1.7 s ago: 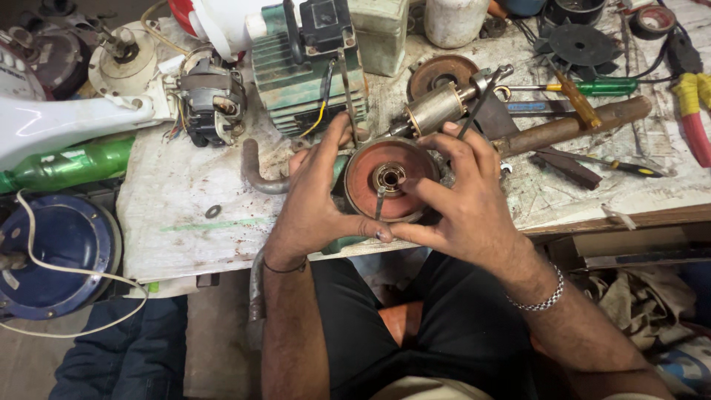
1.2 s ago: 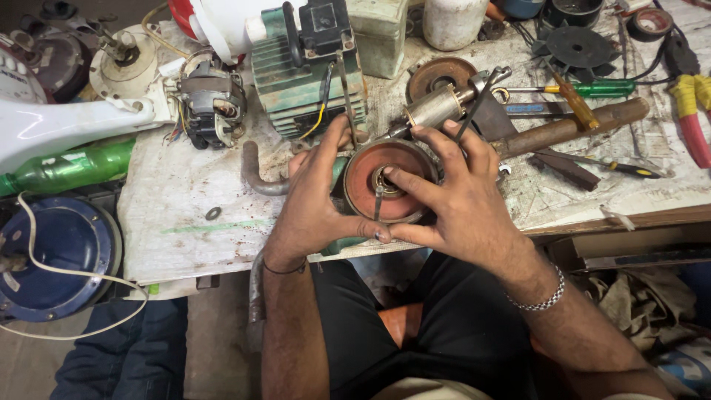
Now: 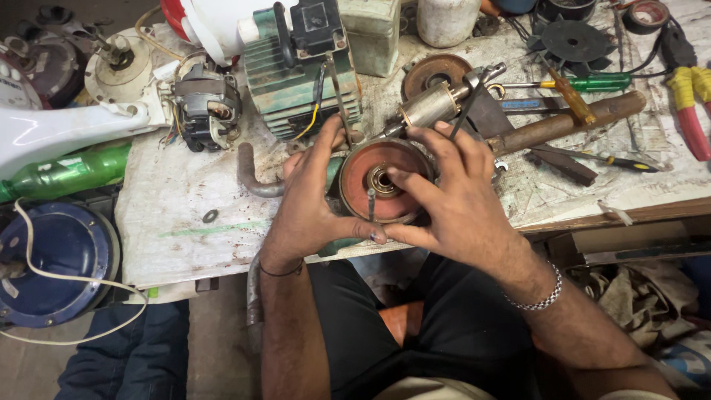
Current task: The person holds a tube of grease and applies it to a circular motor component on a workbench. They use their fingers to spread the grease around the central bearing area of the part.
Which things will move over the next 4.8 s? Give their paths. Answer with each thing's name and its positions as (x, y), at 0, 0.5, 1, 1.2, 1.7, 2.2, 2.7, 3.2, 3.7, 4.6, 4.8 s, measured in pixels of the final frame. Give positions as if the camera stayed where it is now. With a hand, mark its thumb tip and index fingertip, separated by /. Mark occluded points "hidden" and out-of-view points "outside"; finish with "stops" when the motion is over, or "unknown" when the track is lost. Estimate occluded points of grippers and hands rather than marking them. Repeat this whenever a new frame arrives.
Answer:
right hand: (383, 236)/(398, 178) (385, 242)/(387, 190) (384, 239)/(395, 177) (384, 244)/(389, 190) (385, 240)/(391, 178) (384, 239)/(391, 189) (385, 236)/(398, 180) (382, 242)/(388, 180) (382, 230)/(405, 187) (381, 236)/(386, 177) (381, 235)/(404, 188)

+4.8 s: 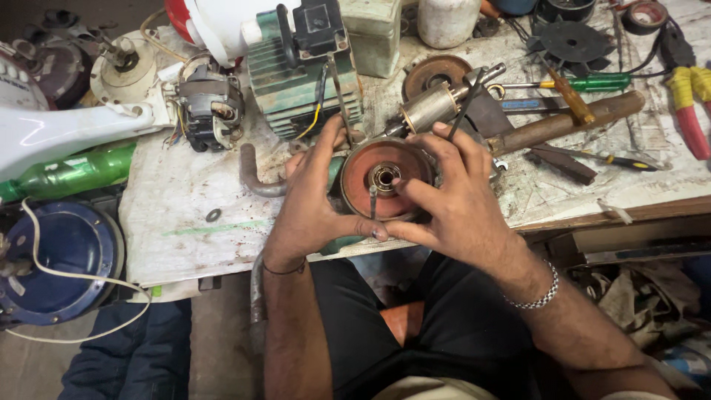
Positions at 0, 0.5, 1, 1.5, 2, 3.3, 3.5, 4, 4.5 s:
right hand: (382, 234)/(405, 188) (384, 233)/(392, 178) (383, 232)/(405, 188) (383, 238)/(385, 186) (385, 234)/(397, 176) (386, 237)/(392, 178) (384, 235)/(403, 187) (385, 236)/(390, 178) (383, 233)/(403, 182)

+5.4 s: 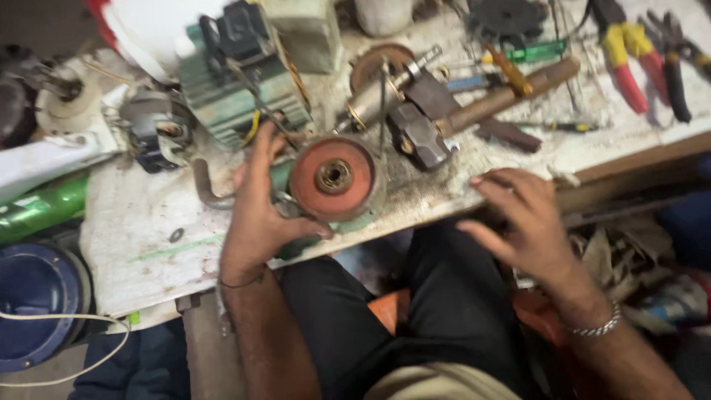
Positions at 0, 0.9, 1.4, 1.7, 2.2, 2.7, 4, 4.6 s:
yellow and blue grease tube: hidden hidden hidden hidden (615, 229) (630, 236) (575, 234) (401, 218)
workbench tool drawer: (633, 213) (633, 213) (634, 210) (655, 191) (649, 225) (585, 253) stops
left hand: (335, 245)/(268, 118) (267, 251)/(230, 130) (248, 249)/(213, 129) (249, 245)/(217, 126) (247, 248)/(210, 129) (261, 250)/(217, 124) (394, 300)/(346, 260) (430, 253)/(409, 219)
right hand: (462, 229)/(474, 182) (571, 271)/(583, 250) (590, 219)/(574, 226) (594, 213)/(556, 203) (565, 240)/(570, 266) (623, 261)/(662, 255) (580, 328)/(538, 296) (473, 230)/(466, 189)

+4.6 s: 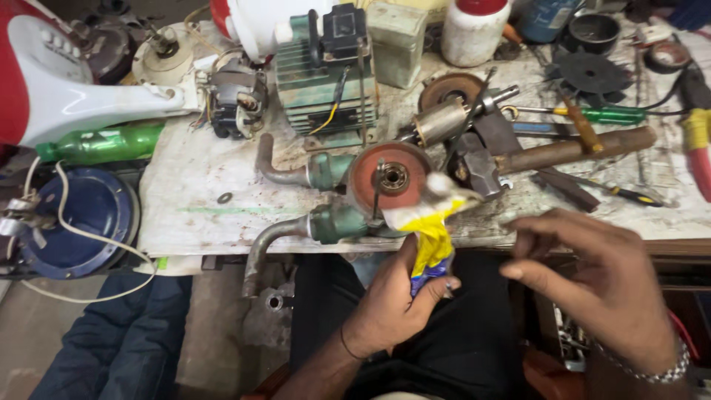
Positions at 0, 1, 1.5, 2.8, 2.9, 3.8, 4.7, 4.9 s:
yellow and blue grease tube: (431, 242) (423, 270) (414, 271) (382, 269) (376, 266) (376, 275) (376, 279) (376, 281)
left hand: (456, 282)/(442, 244) (424, 286)/(405, 280) (434, 280)/(411, 253) (399, 271)/(387, 246) (396, 268)/(382, 242) (394, 272)/(383, 256) (386, 278)/(372, 260) (386, 280)/(376, 270)
right hand: (505, 272)/(507, 230) (504, 260)/(487, 250) (479, 247)/(473, 224) (541, 154)/(548, 124) (529, 163)/(536, 132) (459, 280)/(433, 229) (456, 285)/(427, 224) (454, 287)/(425, 222)

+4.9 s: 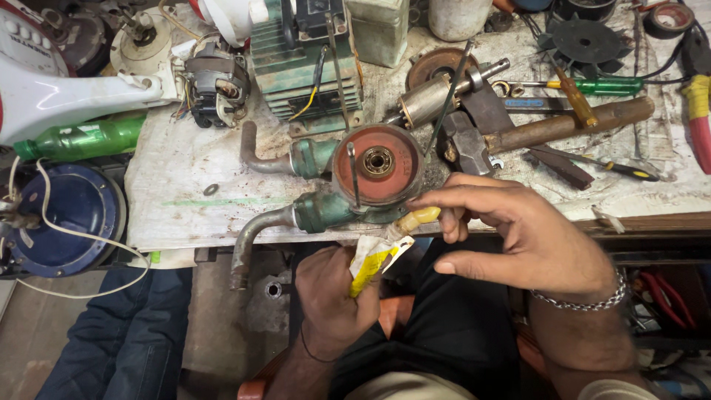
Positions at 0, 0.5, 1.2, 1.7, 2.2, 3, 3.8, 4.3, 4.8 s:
yellow and blue grease tube: (370, 267) (374, 273) (371, 274) (321, 267) (258, 178) (299, 193) stops
left hand: (378, 265)/(366, 257) (384, 266)/(373, 263) (383, 268)/(369, 270) (336, 250)/(328, 248) (247, 160)/(236, 130) (291, 146)/(306, 147) stops
right hand: (444, 271)/(413, 206) (442, 268)/(418, 201) (430, 278)/(407, 213) (471, 254)/(454, 176) (380, 240)/(385, 153) (374, 236)/(378, 168) (388, 242)/(376, 170) (374, 238)/(380, 161) (401, 238)/(392, 168)

